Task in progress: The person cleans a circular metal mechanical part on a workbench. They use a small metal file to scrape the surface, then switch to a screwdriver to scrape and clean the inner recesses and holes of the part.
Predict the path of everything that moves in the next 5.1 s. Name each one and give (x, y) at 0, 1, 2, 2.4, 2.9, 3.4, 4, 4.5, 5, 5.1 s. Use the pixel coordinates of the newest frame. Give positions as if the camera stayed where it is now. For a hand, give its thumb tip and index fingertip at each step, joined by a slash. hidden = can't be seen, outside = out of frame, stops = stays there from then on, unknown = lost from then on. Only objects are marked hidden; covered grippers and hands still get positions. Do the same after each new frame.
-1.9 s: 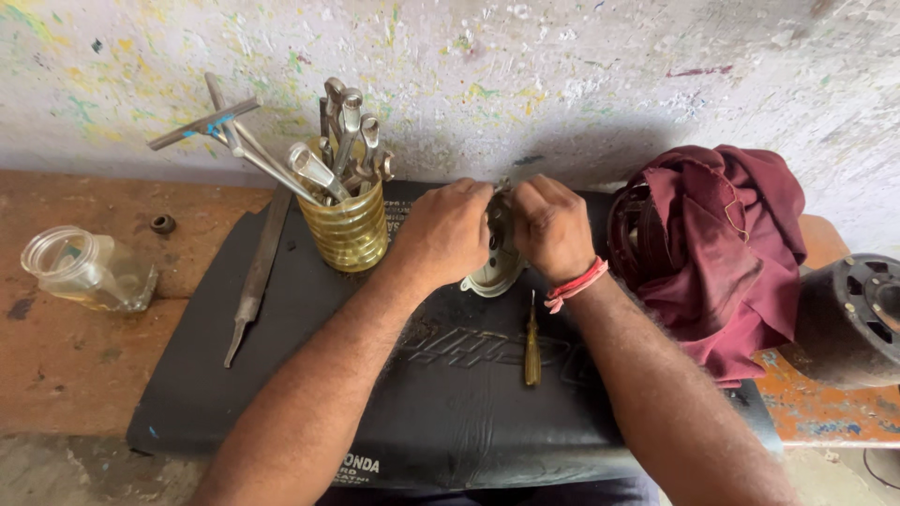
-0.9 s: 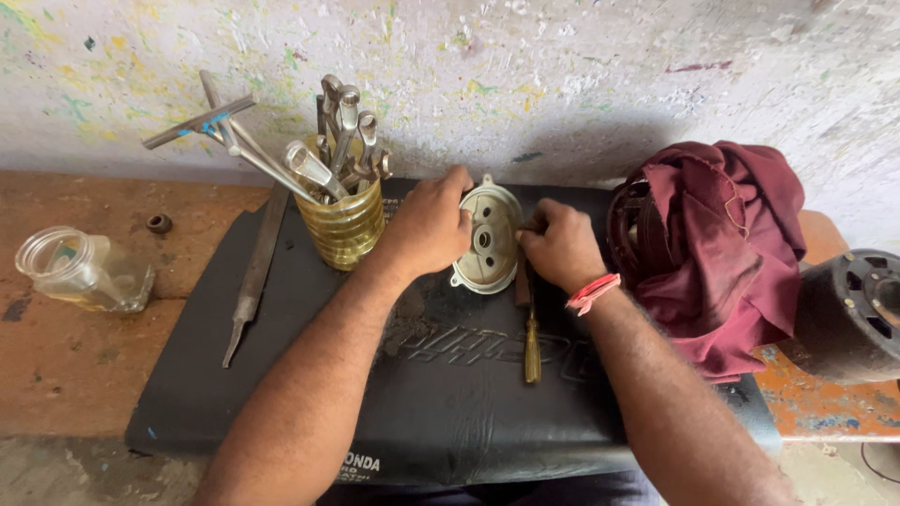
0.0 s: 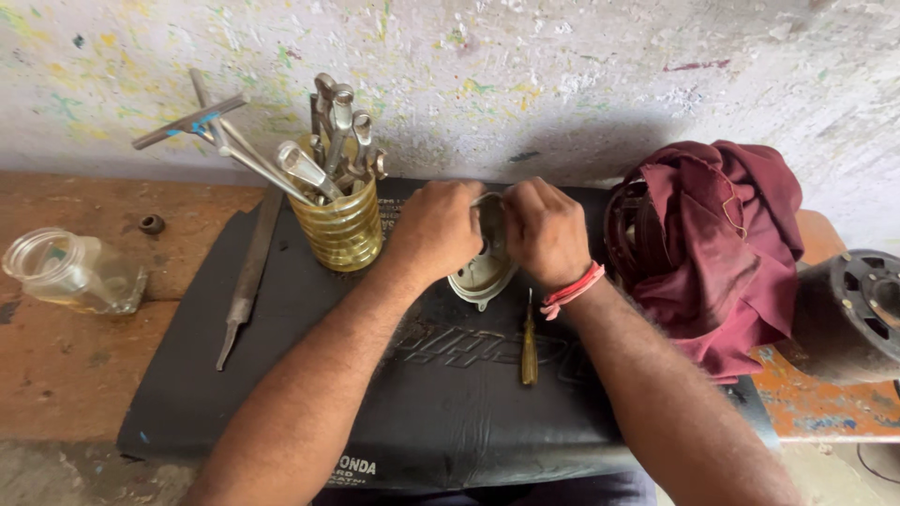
round metal motor end cover: (482, 247) (482, 247) (483, 239) (493, 225) (488, 242) (489, 248) (487, 243) (469, 239) (476, 232) (479, 229)
brown sandpaper strip: (495, 219) (517, 279) (512, 280) (514, 280) (517, 279) (520, 279) (523, 282) (521, 222) hidden hidden
left hand: (473, 213)/(476, 202) (462, 214)/(469, 202) (460, 207)/(464, 182) (483, 206)/(465, 176) (470, 210)/(467, 199) (469, 216)/(468, 205) (466, 212)/(465, 194) (473, 201)/(476, 162) (476, 203)/(493, 168) (473, 202)/(489, 166)
right hand: (507, 206)/(513, 205) (515, 231)/(521, 225) (517, 236)/(525, 234) (532, 199)/(546, 198) (522, 215)/(528, 210) (523, 232)/(532, 230) (521, 239)/(525, 230) (511, 232)/(524, 216) (512, 216)/(530, 213) (504, 220)/(510, 213)

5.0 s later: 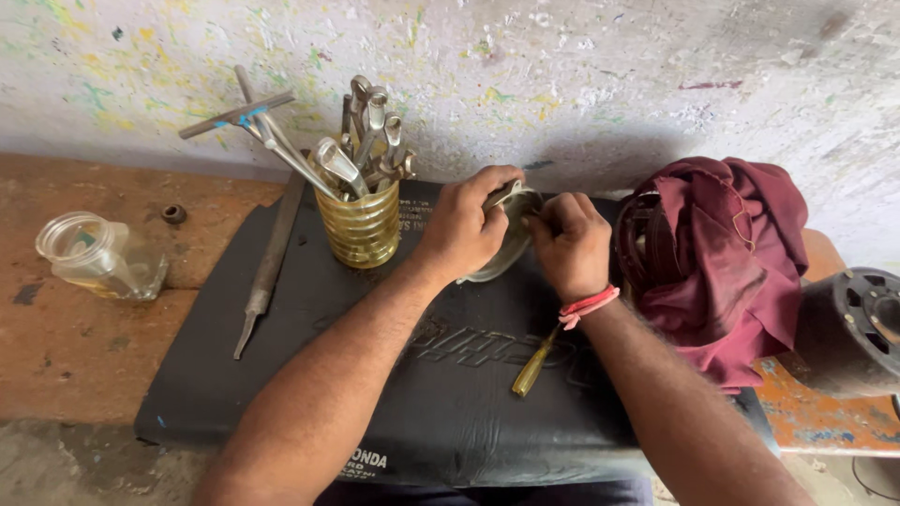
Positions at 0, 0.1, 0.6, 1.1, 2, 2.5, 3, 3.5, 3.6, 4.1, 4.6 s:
round metal motor end cover: (501, 233) (503, 231) (506, 226) (505, 224) (510, 222) (490, 246) (493, 249) (493, 249) (493, 249) (491, 246) (496, 252)
brown sandpaper strip: hidden hidden hidden hidden hidden (549, 227) (534, 213) (547, 218) (544, 236) (601, 213) (491, 246)
left hand: (498, 207)/(517, 174) (494, 205)/(513, 171) (490, 199)/(511, 166) (486, 198)/(506, 162) (488, 199)/(511, 163) (496, 198)/(494, 166) (530, 210)/(527, 188) (544, 231)/(540, 222) (545, 242)/(537, 238) (488, 193)/(475, 169) (495, 208)/(471, 216)
right hand: (530, 222)/(549, 220) (522, 225)/(529, 218) (533, 260)/(522, 229) (532, 263)/(520, 231) (487, 274)/(478, 266) (570, 236)/(560, 223) (552, 238)/(554, 224) (592, 227)/(580, 208) (579, 227)/(578, 232) (575, 228)/(591, 227) (482, 289)/(471, 265)

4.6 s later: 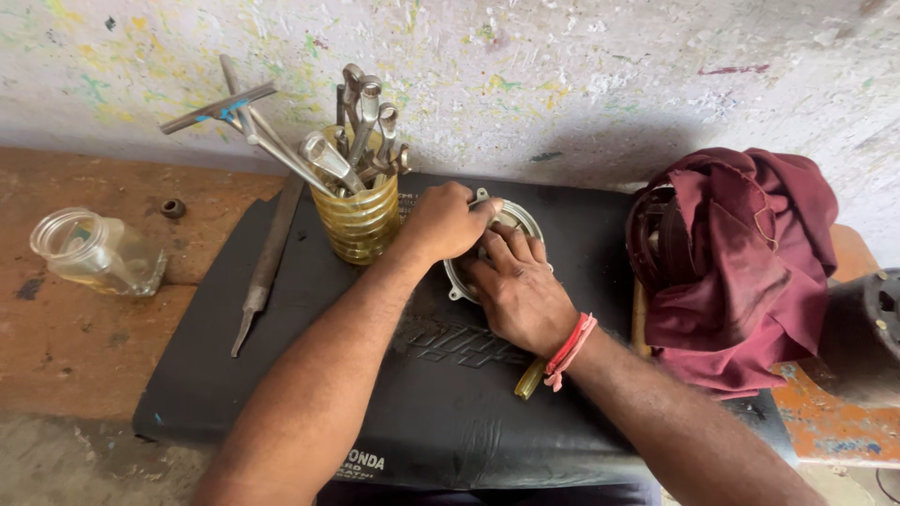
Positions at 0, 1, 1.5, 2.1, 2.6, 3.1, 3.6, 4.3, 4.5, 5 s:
round metal motor end cover: (494, 250) (495, 245) (504, 246) (505, 238) (506, 241) (515, 243) (518, 242) (518, 245) (518, 245) (509, 245)
brown sandpaper strip: (488, 245) hidden hidden hidden hidden hidden hidden hidden hidden (519, 247)
left hand: (493, 204)/(470, 213) (486, 198)/(470, 193) (495, 198)/(475, 191) (497, 200)/(485, 198) (497, 209)/(518, 187) (505, 211)/(527, 187) (509, 215)/(536, 187) (501, 221)/(532, 193) (505, 221)/(532, 192) (507, 217)/(529, 190)
right hand: (479, 289)/(467, 264) (457, 318)/(461, 255) (492, 295)/(480, 265) (520, 279)/(510, 270) (522, 296)/(506, 279) (526, 290)/(513, 283) (522, 296)/(501, 280) (520, 295)/(501, 280) (496, 290)/(490, 282) (532, 250)/(524, 249)

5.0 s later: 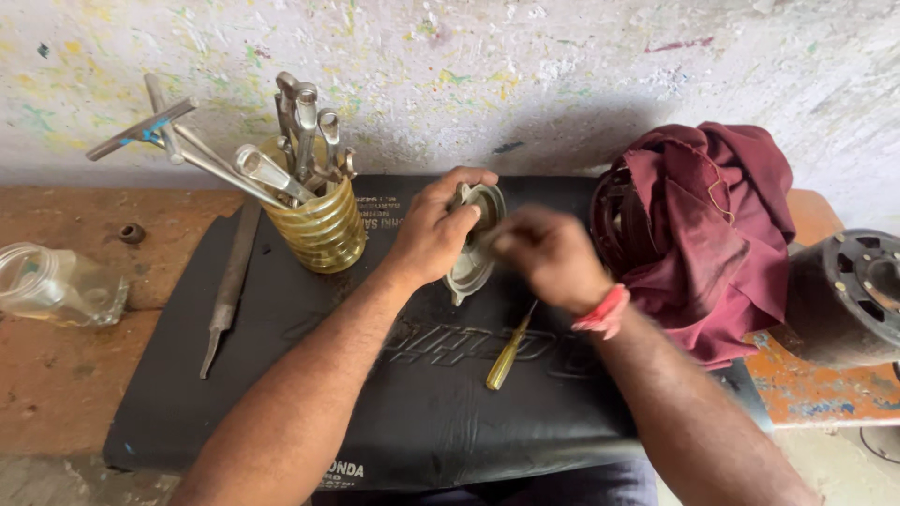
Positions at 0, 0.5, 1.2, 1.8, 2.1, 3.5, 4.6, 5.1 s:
brown sandpaper strip: (491, 239) (485, 227) (477, 212) (483, 226) (480, 216) hidden hidden (494, 231)
left hand: (476, 210)/(496, 181) (469, 199)/(484, 180) (455, 202)/(473, 177) (449, 205)/(471, 176) (448, 205)/(469, 179) (453, 222)/(453, 197) (448, 225)/(445, 194) (466, 230)/(455, 193)
right hand: (504, 241)/(496, 241) (515, 217)/(518, 211) (499, 259)/(477, 208) (507, 258)/(484, 220) (511, 255)/(484, 213) (488, 267)/(484, 228) (489, 270)/(482, 225) (507, 235)/(515, 212)

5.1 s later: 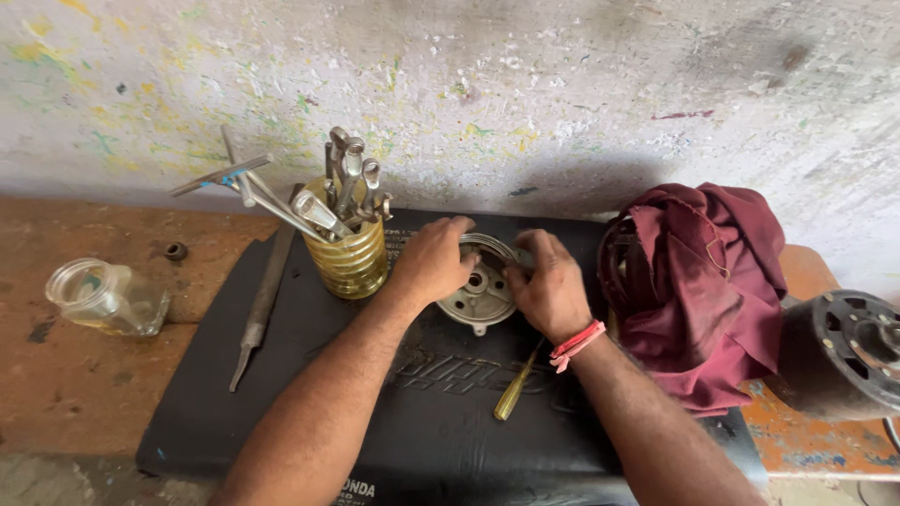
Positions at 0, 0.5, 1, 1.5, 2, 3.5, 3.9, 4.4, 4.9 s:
brown sandpaper strip: (503, 261) (498, 261) (489, 257) (493, 255) (491, 263) (494, 269) (499, 267) (499, 267) (528, 234)
left hand: (477, 258)/(469, 224) (482, 250)/(459, 224) (474, 260)/(460, 226) (471, 251)/(468, 233) (485, 268)/(465, 241) (473, 266)/(456, 235) (473, 260)/(453, 240) (472, 261)/(455, 252) (472, 239)/(469, 261)
right hand: (516, 265)/(523, 245) (502, 267)/(505, 259) (508, 262)/(514, 246) (511, 260)/(520, 257) (499, 281)/(510, 268) (503, 291)/(503, 247) (507, 288)/(508, 249) (501, 280)/(506, 237) (557, 244)/(557, 234)

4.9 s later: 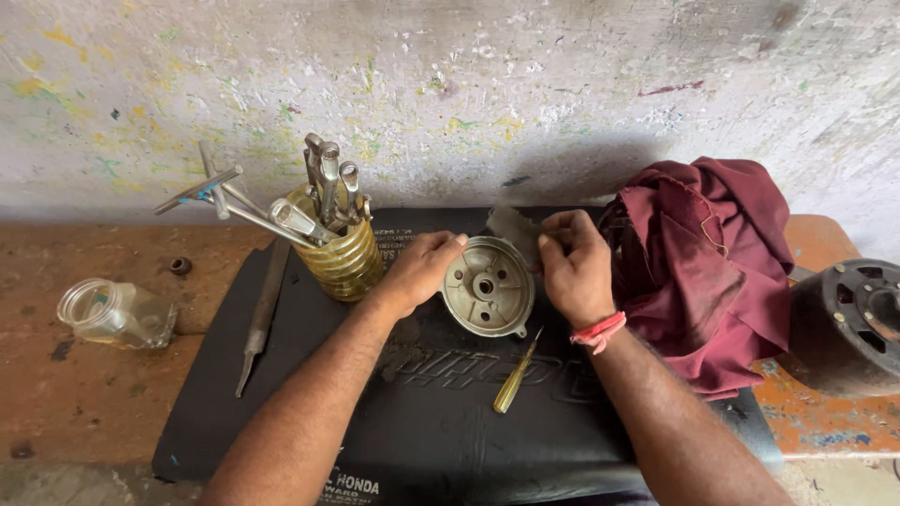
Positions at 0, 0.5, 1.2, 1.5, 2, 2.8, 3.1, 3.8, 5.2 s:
brown sandpaper strip: (517, 231) (509, 274) hidden hidden hidden hidden hidden hidden hidden
small yellow-handled screwdriver: (515, 377) (515, 377) (515, 377) (515, 377) (515, 377) (515, 377) (515, 377) (537, 251) (537, 260)
left hand: (463, 240)/(463, 262) (468, 265)/(478, 231) (465, 272)/(472, 234) (467, 274)/(475, 239) (463, 265)/(469, 236) (461, 265)/(466, 231) (460, 269)/(470, 231) (452, 271)/(469, 230) (453, 270)/(470, 234)
right hand: (547, 238)/(546, 229) (512, 295)/(510, 265) (511, 313)/(506, 278) (508, 304)/(508, 266) (511, 306)/(506, 269) (515, 310)/(503, 272) (572, 278)/(571, 254) (521, 251)/(529, 244) (517, 262)/(535, 260)

